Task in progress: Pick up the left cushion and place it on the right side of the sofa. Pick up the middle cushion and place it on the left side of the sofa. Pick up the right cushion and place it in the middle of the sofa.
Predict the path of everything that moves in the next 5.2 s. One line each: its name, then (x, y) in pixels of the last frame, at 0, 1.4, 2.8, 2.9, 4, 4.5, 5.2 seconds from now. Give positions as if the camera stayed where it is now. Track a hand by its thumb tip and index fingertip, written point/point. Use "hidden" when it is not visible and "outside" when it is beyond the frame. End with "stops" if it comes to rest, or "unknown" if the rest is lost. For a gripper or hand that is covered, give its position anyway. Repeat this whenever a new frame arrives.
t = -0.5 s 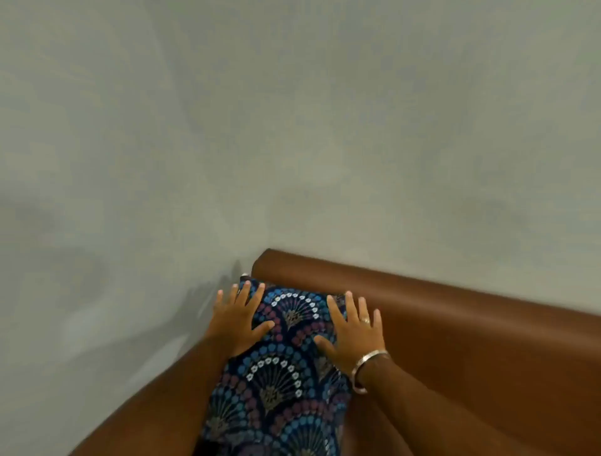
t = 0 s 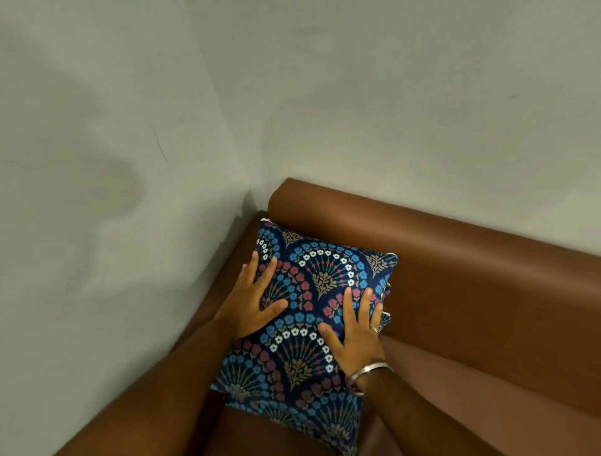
navy fan-patterned cushion: (302, 320) outside stops
navy fan-patterned cushion: (300, 423) (300, 423) (510, 378) (541, 392) (504, 382) stops
navy fan-patterned cushion: hidden (253, 340) (253, 340) (253, 340) (317, 351) (324, 308) (324, 311)
left hand: (287, 302)/(271, 258) outside (491, 395)/(456, 330) (520, 407)/(478, 340) (298, 298)/(284, 283) (265, 255)/(267, 259) outside/(524, 414)
right hand: (319, 325)/(350, 288) outside (551, 420)/outside (594, 426)/outside (344, 344)/(360, 338) (347, 328)/(352, 328) outside

